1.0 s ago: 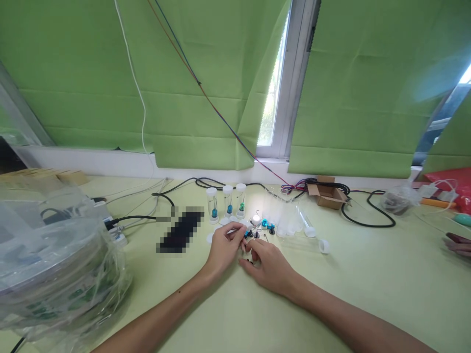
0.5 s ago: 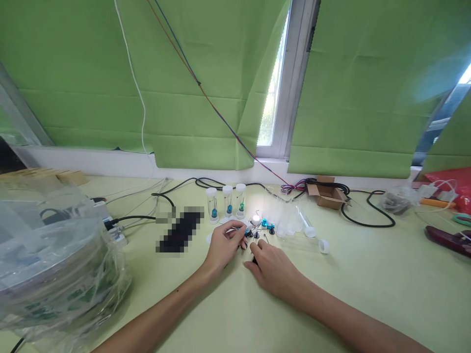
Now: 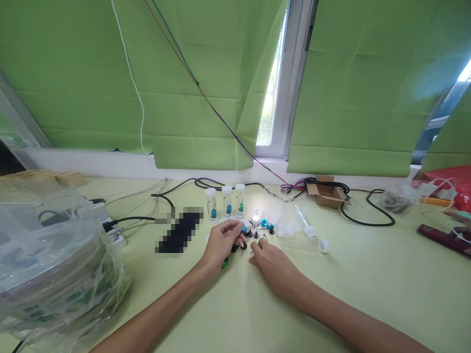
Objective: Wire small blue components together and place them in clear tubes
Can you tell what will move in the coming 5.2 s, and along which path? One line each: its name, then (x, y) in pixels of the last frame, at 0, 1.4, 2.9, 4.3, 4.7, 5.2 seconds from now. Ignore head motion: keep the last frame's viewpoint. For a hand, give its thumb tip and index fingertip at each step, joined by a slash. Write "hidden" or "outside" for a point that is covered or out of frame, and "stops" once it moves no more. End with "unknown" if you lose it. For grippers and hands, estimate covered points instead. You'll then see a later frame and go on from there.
left hand: (246, 223)/(245, 227) (253, 229)/(253, 236) (254, 232)/(255, 232) stops
right hand: (255, 258)/(254, 259) (250, 243)/(247, 236) (257, 238)/(256, 238) (258, 238)/(251, 234) stops

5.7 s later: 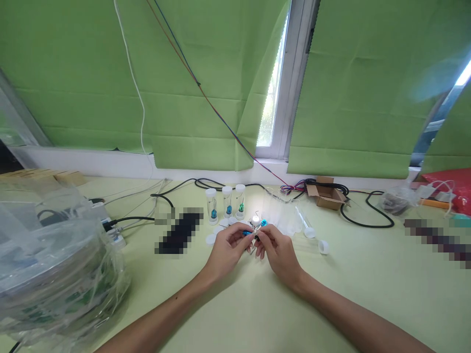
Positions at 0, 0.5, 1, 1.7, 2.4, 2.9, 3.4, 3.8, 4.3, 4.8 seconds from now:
small blue component with wires: (247, 233) (247, 233) (245, 232) (247, 234) (249, 236) (246, 232) (243, 231) (244, 232) (252, 234) (254, 226)

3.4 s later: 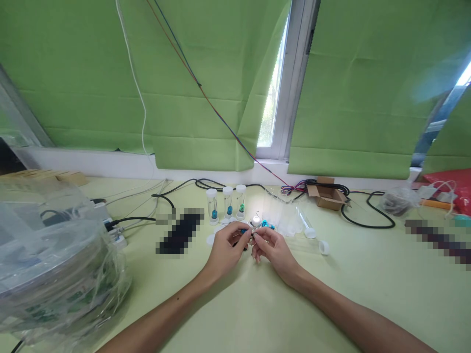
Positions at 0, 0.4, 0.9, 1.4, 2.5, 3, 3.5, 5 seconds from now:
small blue component with wires: (244, 231) (245, 232) (252, 234) (254, 226) (244, 232) stops
right hand: (255, 234)/(254, 239) (256, 231)/(255, 245) (260, 229)/(257, 241) (262, 227)/(259, 238) (255, 235)/(255, 245) (257, 230)/(255, 250) (252, 237)/(253, 243) (257, 230)/(250, 252)

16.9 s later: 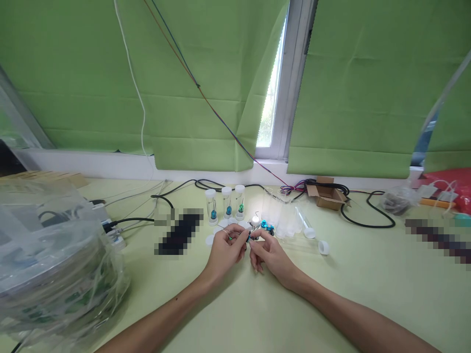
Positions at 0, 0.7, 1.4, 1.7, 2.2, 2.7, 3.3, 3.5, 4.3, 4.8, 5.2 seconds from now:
right hand: (249, 240)/(251, 242) (252, 234)/(250, 246) (252, 233)/(249, 252) (249, 240)/(251, 242) (252, 234)/(250, 250) (251, 235)/(250, 250) (250, 238)/(250, 247) (252, 234)/(248, 252) (253, 233)/(250, 251) (252, 235)/(250, 249) (248, 241)/(251, 242)

